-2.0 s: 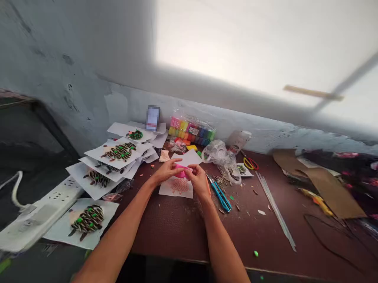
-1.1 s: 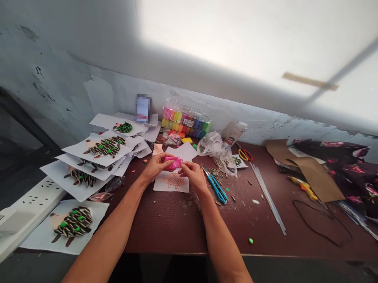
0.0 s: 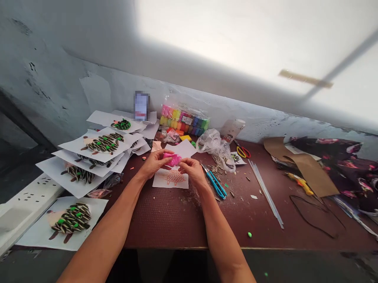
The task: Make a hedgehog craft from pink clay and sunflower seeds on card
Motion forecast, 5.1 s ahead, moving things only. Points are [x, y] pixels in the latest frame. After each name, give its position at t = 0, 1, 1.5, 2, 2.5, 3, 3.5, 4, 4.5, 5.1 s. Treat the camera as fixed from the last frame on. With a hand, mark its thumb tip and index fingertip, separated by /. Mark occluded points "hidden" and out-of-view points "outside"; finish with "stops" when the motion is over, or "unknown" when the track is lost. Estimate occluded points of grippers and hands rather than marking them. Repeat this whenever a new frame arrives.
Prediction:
pink clay packet: [172, 160] [170, 160] [169, 163] [171, 163] [169, 163] [170, 163] [165, 160] [152, 156] [146, 158] [146, 158]
piece of pink clay: hidden hidden hidden hidden hidden hidden [174, 166] [180, 160] [175, 173] [173, 173]
left hand: [175, 158]/[174, 154] [174, 156]/[169, 157] [175, 161]/[172, 155] [177, 160]/[172, 160] [172, 163]/[171, 157] [176, 165]/[173, 160] [171, 163]/[169, 159] [151, 155]/[156, 154] [166, 162]/[171, 164] [164, 165]/[170, 166]
right hand: [177, 162]/[179, 164] [175, 164]/[177, 164] [170, 166]/[172, 164] [173, 166]/[172, 162] [170, 167]/[171, 163] [173, 166]/[173, 165] [172, 167]/[170, 168] [179, 161]/[177, 161] [174, 172]/[174, 173] [173, 172]/[171, 171]

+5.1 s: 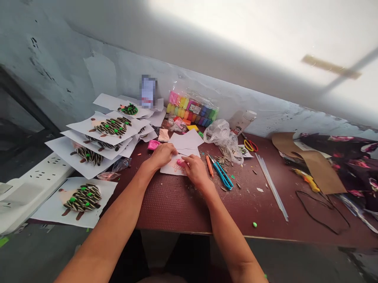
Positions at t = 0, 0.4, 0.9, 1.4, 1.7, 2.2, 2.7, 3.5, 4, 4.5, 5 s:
right hand: [181, 161]/[178, 160] [184, 165]/[176, 163] [181, 168]/[176, 170] [183, 165]/[175, 162] [182, 167]/[177, 167] [183, 167]/[176, 166] [183, 167]/[175, 166] [184, 170]/[176, 167] [180, 170]/[172, 170] stops

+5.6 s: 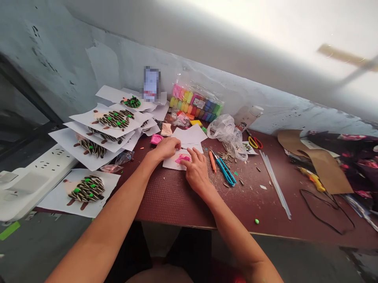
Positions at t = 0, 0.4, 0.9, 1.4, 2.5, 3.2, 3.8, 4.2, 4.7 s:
right hand: [186, 164]/[178, 162] [185, 167]/[177, 164] [191, 165]/[181, 162] [190, 165]/[181, 166] [193, 165]/[183, 164] [195, 165]/[186, 165] [197, 165]/[186, 164] [194, 168]/[186, 167] [200, 163]/[189, 160]

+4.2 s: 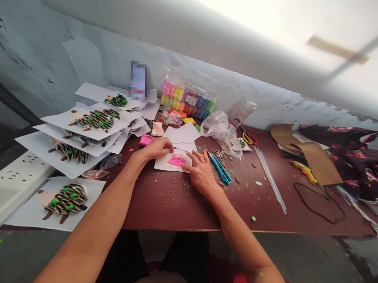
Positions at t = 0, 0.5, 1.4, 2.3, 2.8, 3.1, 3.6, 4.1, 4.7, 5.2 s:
left hand: [165, 150]/[172, 153] [165, 150]/[172, 153] [165, 150]/[172, 153] [166, 151]/[172, 153] [173, 156]/[174, 150] [172, 165]/[177, 152] stops
right hand: [189, 168]/[180, 167] [195, 162]/[183, 160] [193, 164]/[183, 162] [187, 162]/[178, 158] [185, 161]/[178, 157] [185, 161]/[177, 157] [186, 162]/[176, 160] [182, 160]/[174, 157] stops

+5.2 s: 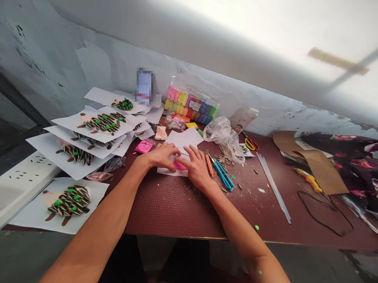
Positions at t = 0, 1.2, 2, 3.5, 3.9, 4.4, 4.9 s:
right hand: [185, 163]/[175, 160] [187, 163]/[176, 159] [186, 163]/[176, 160] [188, 166]/[179, 160] [195, 163]/[182, 157] [189, 164]/[178, 158] [190, 170]/[179, 166]

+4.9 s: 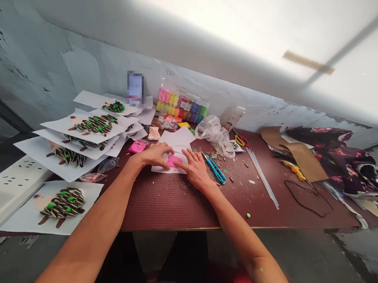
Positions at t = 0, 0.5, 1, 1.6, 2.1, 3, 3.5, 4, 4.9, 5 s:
right hand: [185, 167]/[173, 164] [186, 165]/[176, 161] [189, 163]/[178, 158] [187, 163]/[180, 157] [181, 167]/[179, 161] [190, 161]/[183, 157] [182, 169]/[177, 167] [184, 169]/[179, 163] [179, 172]/[173, 167] [179, 172]/[174, 167]

